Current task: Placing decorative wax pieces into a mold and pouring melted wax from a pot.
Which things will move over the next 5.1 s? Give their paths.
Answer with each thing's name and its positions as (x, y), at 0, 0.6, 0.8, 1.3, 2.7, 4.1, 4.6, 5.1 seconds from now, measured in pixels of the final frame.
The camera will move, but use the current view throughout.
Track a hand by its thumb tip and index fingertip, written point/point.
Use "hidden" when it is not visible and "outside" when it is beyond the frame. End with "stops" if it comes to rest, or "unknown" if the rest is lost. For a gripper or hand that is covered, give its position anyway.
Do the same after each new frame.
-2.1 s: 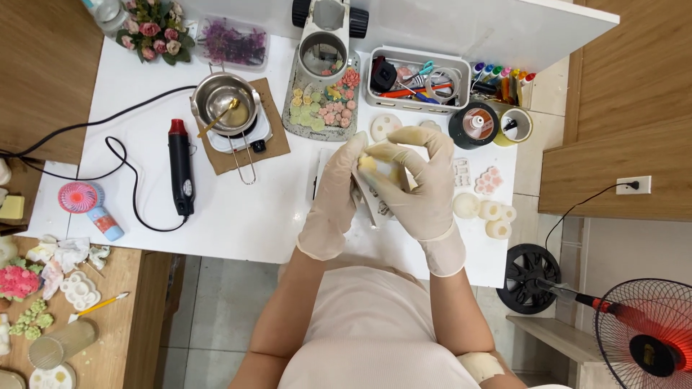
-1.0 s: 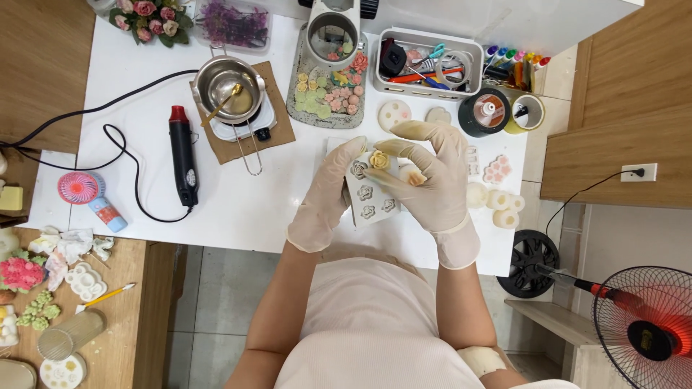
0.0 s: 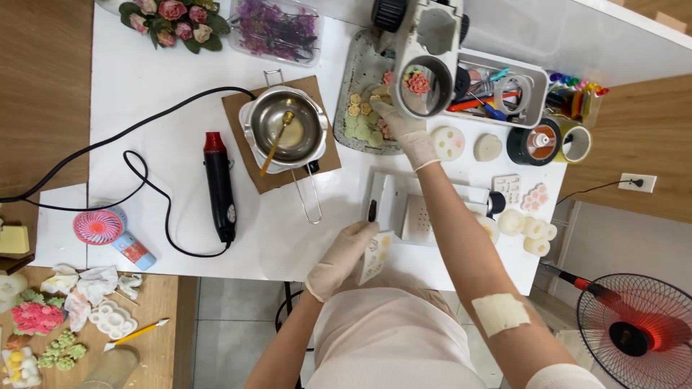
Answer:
white silicone flower mold: (375, 256) (379, 253) (380, 252) (381, 253) (404, 231) (512, 274) (503, 252) (477, 238)
yellow wax rose: (386, 241) (389, 241) (391, 241) (393, 241) (397, 209) (529, 250) (509, 224) (482, 209)
yellow wax rose: (382, 256) hidden hidden hidden (414, 226) (521, 278) (507, 251) hidden
left hand: (375, 227)/(383, 232) (382, 224)/(389, 230) (381, 221)/(387, 227) (382, 224)/(389, 231) (371, 207)/(384, 197) (528, 236)/(519, 219) (495, 212)/(482, 199) (463, 202)/(468, 194)
right hand: (376, 103)/(382, 92) (365, 98)/(363, 89) (377, 99)/(370, 89) (380, 96)/(371, 86) (461, 196)/(432, 187) (563, 239)/(538, 229) (554, 225)/(537, 213) (535, 234)/(550, 220)

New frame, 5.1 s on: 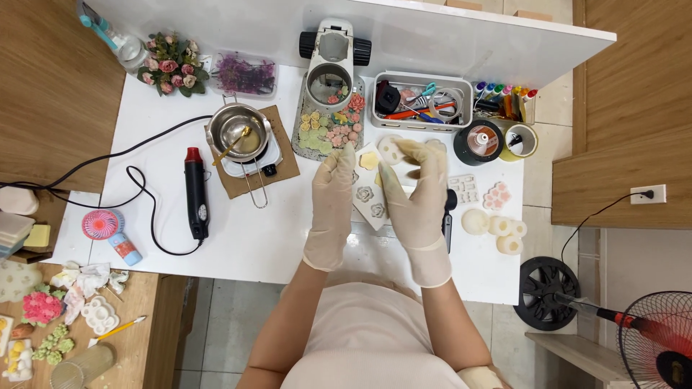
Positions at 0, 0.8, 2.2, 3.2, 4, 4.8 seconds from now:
white silicone flower mold: (371, 188) (373, 195) (359, 200) (314, 204) stops
yellow wax rose: (369, 161) (382, 164) (360, 165) (300, 110) hidden hidden
left hand: (345, 152)/(358, 152) (353, 165)/(361, 159) (341, 163)/(346, 173) (303, 182)/(305, 196) stops
right hand: (387, 160)/(396, 146) (380, 173)/(391, 150) (357, 179)/(363, 148) (299, 115)/(301, 104) (299, 97)/(300, 93) (293, 98)/(294, 97)

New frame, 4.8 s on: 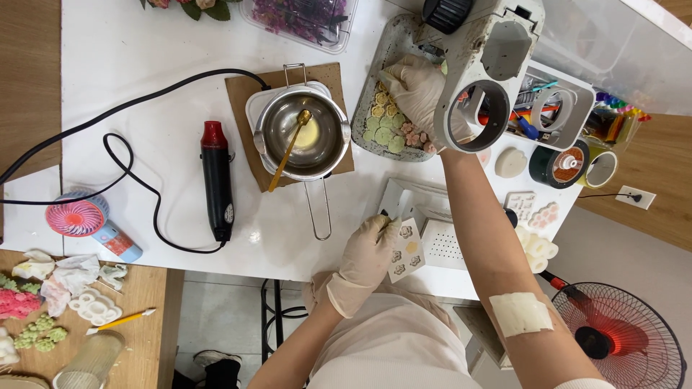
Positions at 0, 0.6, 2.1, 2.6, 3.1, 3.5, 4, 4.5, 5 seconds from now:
white silicone flower mold: (404, 250) (409, 248) (497, 274) (534, 276) (621, 320) (609, 356) (568, 329) (545, 315) (541, 272)
yellow wax rose: (412, 247) (415, 243) (513, 263) (543, 267) (635, 311) (624, 349) (581, 322) (553, 305) (532, 268)
right hand: (387, 76)/(386, 71) (410, 98)/(407, 74) (559, 266)/(533, 243) (590, 279)/(574, 244) (671, 319)/(653, 290) (655, 340)/(643, 313) (627, 314)/(604, 301) (600, 301)/(593, 277) (574, 277)/(563, 249)

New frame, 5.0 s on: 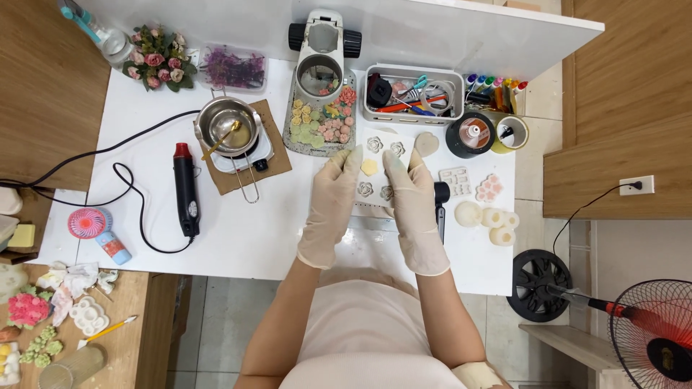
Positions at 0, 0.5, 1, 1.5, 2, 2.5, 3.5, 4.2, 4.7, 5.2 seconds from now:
white silicone flower mold: (378, 169) (375, 172) (366, 179) (370, 182) (382, 176) (380, 177) (376, 192) (356, 193) (347, 197) (347, 197)
yellow wax rose: (369, 166) (365, 171) (366, 168) (375, 167) (391, 155) (385, 155) (389, 164) (400, 154) (371, 149) (338, 136)
left hand: (354, 153)/(365, 155) (349, 155)/(368, 157) (348, 157)/(362, 155) (354, 155)/(367, 151) (359, 160)/(372, 159) (354, 162)/(362, 154) (359, 174)/(364, 172) (341, 183)/(339, 176) (354, 226)/(331, 157) (339, 218)/(331, 164)
right hand: (388, 156)/(384, 145) (385, 158)/(401, 131) (374, 176)/(388, 144) (375, 172)/(385, 151) (400, 156)/(397, 141) (386, 177)/(406, 135) (385, 173)/(393, 155) (401, 155)/(403, 143) (377, 148)/(376, 142) (343, 135)/(343, 130)

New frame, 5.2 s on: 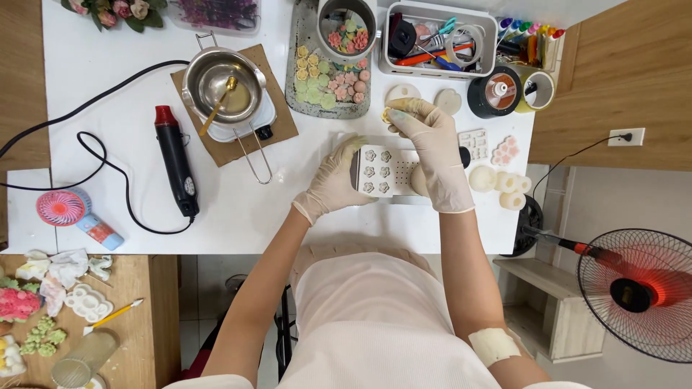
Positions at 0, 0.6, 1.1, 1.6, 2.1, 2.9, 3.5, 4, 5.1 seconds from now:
yellow wax rose: (387, 113) (348, 95) (330, 83) (312, 49) (306, 47) (305, 46) (306, 47) (309, 42) (309, 42)
left hand: (374, 200)/(364, 138) (359, 205)/(357, 136) (358, 190)/(354, 131) (359, 193)/(353, 128) (360, 194)/(356, 137) (361, 192)/(357, 136) (363, 192)/(358, 138) (362, 193)/(354, 129) (383, 196)/(335, 149)
right hand: (395, 114)/(391, 106) (353, 94)/(353, 92) (333, 83)/(335, 79) (312, 48)/(314, 45) (306, 44)/(307, 41) (314, 47)/(307, 35) (315, 51)/(309, 40) (325, 64)/(325, 50) (469, 165)/(472, 147)

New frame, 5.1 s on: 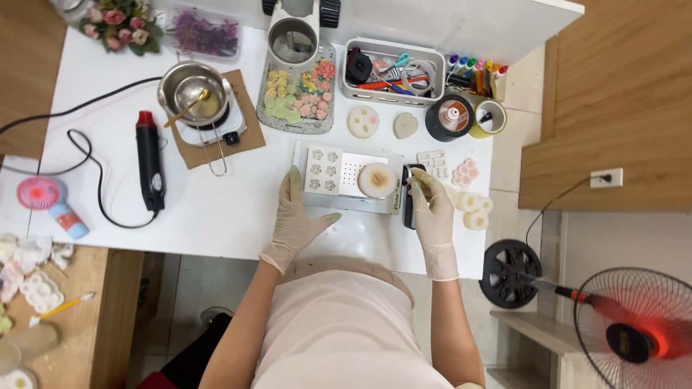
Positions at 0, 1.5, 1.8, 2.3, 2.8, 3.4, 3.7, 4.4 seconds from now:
steel melting pot with gold spoon: (195, 94) (195, 94) (195, 94) (195, 94) (195, 94) (195, 94) (197, 58) (204, 72)
left hand: (334, 216)/(287, 169) (438, 307)/(443, 283) (428, 255)/(420, 231) (45, 126)/(3, 129) (170, 129)/(172, 143) (203, 110)/(242, 128) (228, 114)/(247, 124) (220, 123)/(222, 146)
right hand: (412, 188)/(414, 171) (369, 120)/(367, 119) (369, 104)/(368, 100) (332, 158)/(330, 149) (293, 157)/(290, 151) (286, 166)/(286, 160) (287, 175)/(289, 170) (275, 181)/(277, 174)

